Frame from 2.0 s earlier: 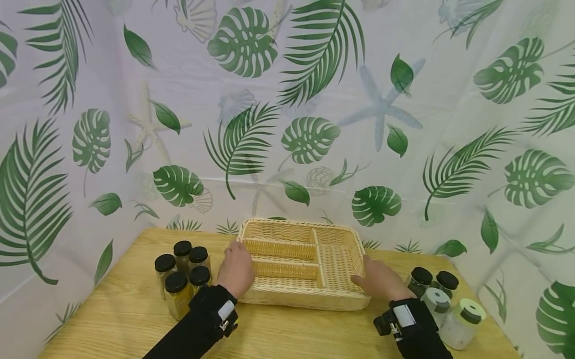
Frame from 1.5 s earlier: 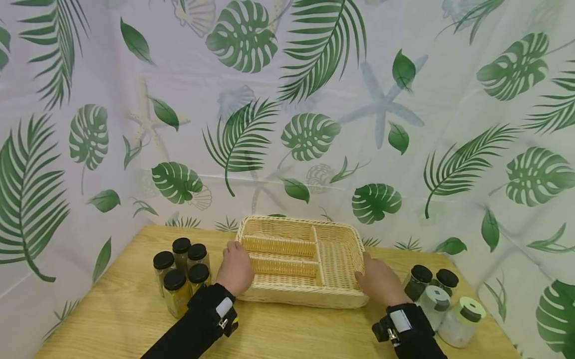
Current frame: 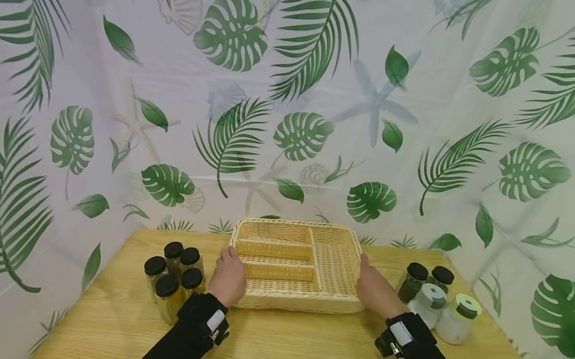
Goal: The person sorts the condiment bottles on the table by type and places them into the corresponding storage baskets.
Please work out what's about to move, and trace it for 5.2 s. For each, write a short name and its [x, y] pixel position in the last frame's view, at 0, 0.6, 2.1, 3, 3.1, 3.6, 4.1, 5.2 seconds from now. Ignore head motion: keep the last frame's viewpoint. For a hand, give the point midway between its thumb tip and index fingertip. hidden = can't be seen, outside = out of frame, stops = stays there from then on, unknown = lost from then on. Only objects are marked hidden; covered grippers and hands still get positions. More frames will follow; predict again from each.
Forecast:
wicker divided basket: [297, 266] [299, 277] [298, 298] [297, 303] stops
left hand: [250, 252] [250, 266] [241, 284] stops
right hand: [367, 259] [369, 269] [375, 291] [375, 297] [375, 298] [374, 298] [374, 295] [373, 293]

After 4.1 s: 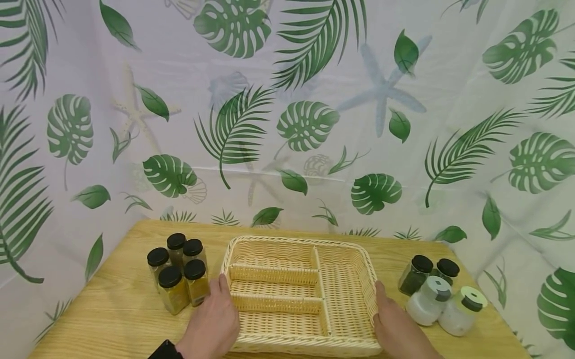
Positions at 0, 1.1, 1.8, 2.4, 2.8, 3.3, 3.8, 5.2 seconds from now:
black-lidded jar of yellow spice: [197, 281] [197, 281] [197, 281] [201, 278] [201, 271] [207, 250] [239, 238] [295, 252]
left hand: [240, 279] [242, 278] [218, 261] [220, 263] [218, 255] [223, 237] [252, 227] [309, 237]

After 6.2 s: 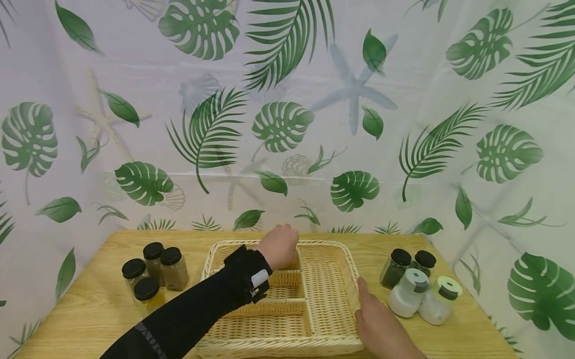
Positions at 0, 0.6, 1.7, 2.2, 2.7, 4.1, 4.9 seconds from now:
left hand: [299, 244] [297, 242] [262, 242] [232, 250] [208, 255] [182, 278] [180, 276]

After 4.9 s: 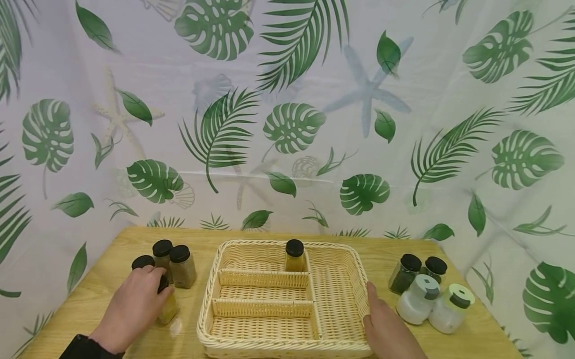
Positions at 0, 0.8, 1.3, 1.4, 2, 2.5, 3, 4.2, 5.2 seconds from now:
black-lidded jar of yellow spice: [166, 299] [183, 269] [197, 255] [201, 252] [224, 244] [235, 246] [240, 251] [247, 258] [249, 258]
left hand: [189, 274] [203, 250] [217, 235] [221, 235] [243, 229] [254, 230] [259, 234] [266, 244] [268, 243]

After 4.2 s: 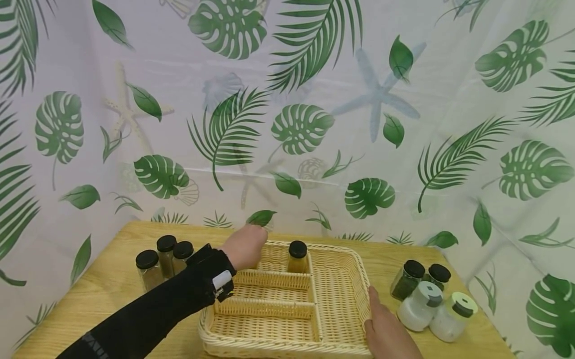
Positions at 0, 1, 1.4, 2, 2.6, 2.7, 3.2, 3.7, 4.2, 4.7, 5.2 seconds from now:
black-lidded jar of brown spice: [184, 256] [184, 256] [184, 256] [184, 256] [184, 256] [184, 256] [187, 264] [187, 265] [190, 266] [196, 259] [206, 250]
left hand: [269, 244] [272, 243] [271, 239] [244, 233] [211, 237] [209, 239] [206, 245] [205, 246] [205, 250] [208, 244] [217, 237]

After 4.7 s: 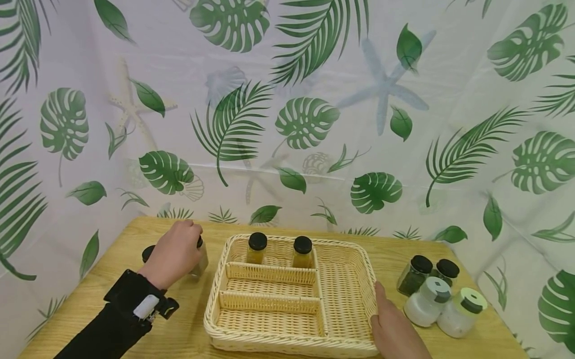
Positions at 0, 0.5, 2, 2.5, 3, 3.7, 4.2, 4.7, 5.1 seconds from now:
black-lidded jar of brown spice: [199, 256] [207, 248] [263, 261] [282, 271] [294, 280] [304, 283] [305, 282] [304, 279] [302, 277]
left hand: [213, 240] [222, 233] [273, 245] [291, 250] [307, 257] [316, 266] [317, 265] [316, 258] [301, 250]

